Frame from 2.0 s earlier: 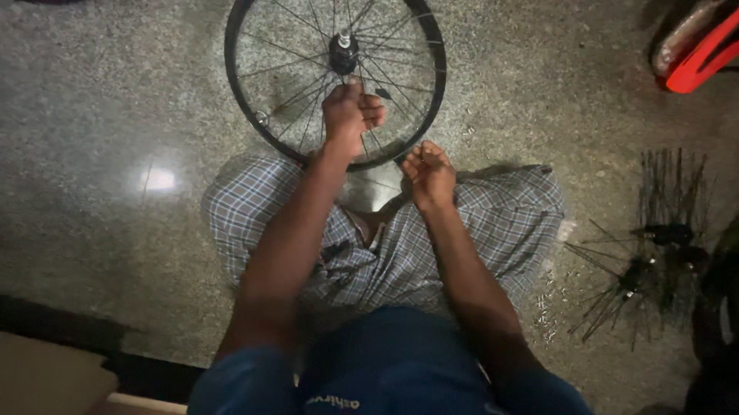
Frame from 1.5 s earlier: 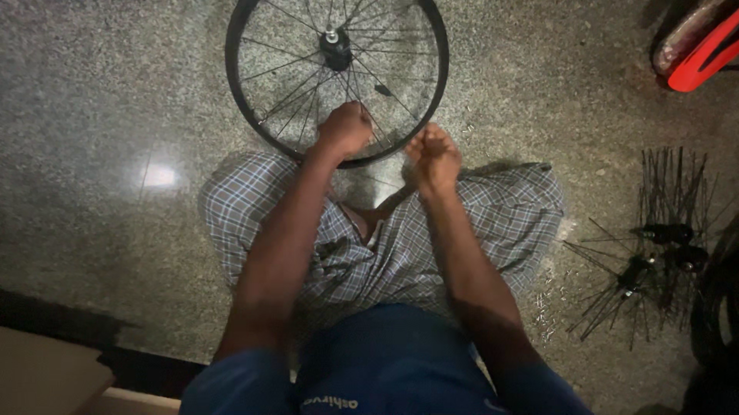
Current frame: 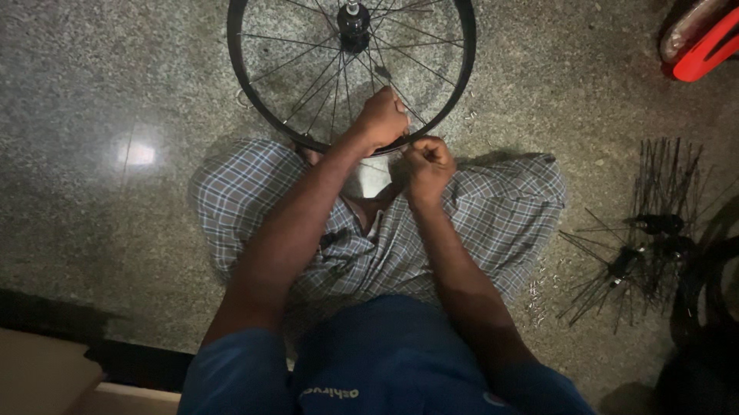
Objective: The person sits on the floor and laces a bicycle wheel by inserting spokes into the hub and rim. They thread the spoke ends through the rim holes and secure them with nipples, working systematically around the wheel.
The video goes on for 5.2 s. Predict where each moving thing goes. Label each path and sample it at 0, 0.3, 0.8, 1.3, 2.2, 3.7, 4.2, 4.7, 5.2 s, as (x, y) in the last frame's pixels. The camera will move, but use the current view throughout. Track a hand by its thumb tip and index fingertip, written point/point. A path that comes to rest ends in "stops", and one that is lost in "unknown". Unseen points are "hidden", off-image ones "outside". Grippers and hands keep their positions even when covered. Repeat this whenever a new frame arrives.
black spoked bicycle wheel: (351, 37) (354, 34) (354, 35) (356, 30) (356, 33) (349, 32) (336, 39) stops
left hand: (406, 117)/(400, 110) (410, 114)/(396, 106) (411, 123)/(401, 114) (417, 122)/(409, 122) (414, 127)/(405, 131) (406, 127)/(399, 130) (366, 115)/(364, 111) (391, 135)/(391, 118) (399, 122)/(394, 120)
right hand: (410, 148)/(418, 147) (412, 145)/(426, 145) (411, 141)/(426, 143) (417, 138)/(427, 136) (416, 142)/(425, 139) (406, 144)/(413, 143) (368, 159)/(372, 160) (373, 162)/(372, 161) (422, 154)/(420, 146)

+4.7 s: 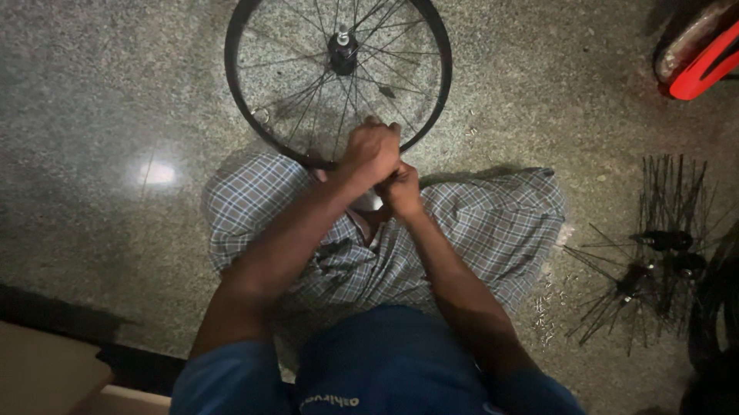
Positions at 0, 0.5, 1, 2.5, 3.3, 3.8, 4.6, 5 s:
black spoked bicycle wheel: (338, 60) (340, 58) (339, 53) (339, 56) (343, 53) (344, 52) (351, 56) (353, 54)
left hand: (392, 149)/(391, 133) (400, 138)/(396, 136) (405, 124)/(405, 125) (402, 133)/(392, 139) (396, 138)/(390, 142) stops
right hand: (376, 176)/(375, 175) (422, 167)/(420, 159) (419, 157)/(418, 147) (404, 149)/(412, 146) (400, 152)/(408, 151) (397, 156)/(406, 156) stops

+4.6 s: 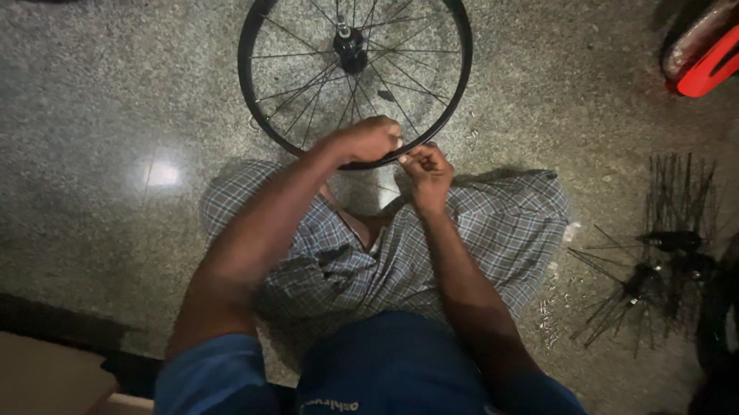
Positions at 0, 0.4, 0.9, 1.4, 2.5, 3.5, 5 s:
left hand: (401, 142)/(396, 145) (401, 142)/(393, 146) (399, 142)/(393, 145) (389, 145)/(385, 147) (380, 76)/(384, 89) (368, 81)/(373, 82) (371, 98)/(366, 100)
right hand: (403, 157)/(410, 157) (401, 158)/(408, 158) (400, 160)/(408, 158) (392, 163)/(397, 161) (417, 95)/(423, 93) (433, 78)/(439, 63) (368, 146)/(370, 142)

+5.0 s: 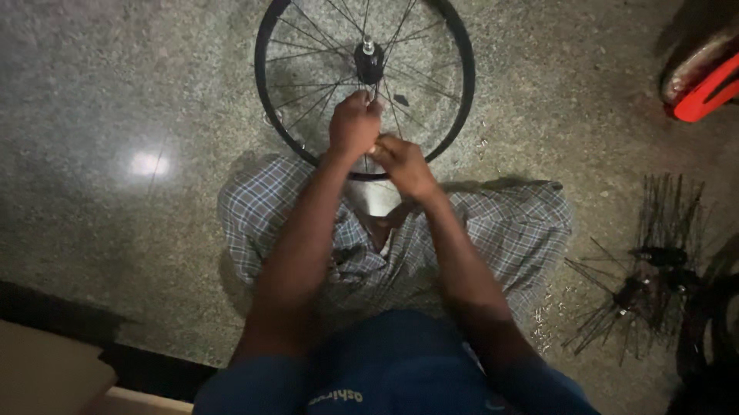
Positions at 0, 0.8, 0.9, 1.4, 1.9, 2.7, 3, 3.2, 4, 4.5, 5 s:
left hand: (378, 106)/(373, 107) (376, 134)/(374, 128) (378, 129)/(374, 126) (374, 112)/(363, 113) (383, 114)/(373, 118) (374, 91)/(378, 97) (363, 103)/(362, 102) (369, 128)/(367, 131) (412, 149)/(403, 140) (424, 137)/(414, 126) (423, 129)/(415, 127)
right hand: (375, 153)/(375, 149) (382, 162)/(381, 156) (380, 162)/(381, 156) (375, 160)/(380, 159) (378, 153)/(386, 141) (423, 160)/(425, 164) (408, 166)/(411, 177) (422, 152)/(425, 163) (434, 178)/(433, 172) (444, 165)/(442, 165) (433, 168)/(434, 164)

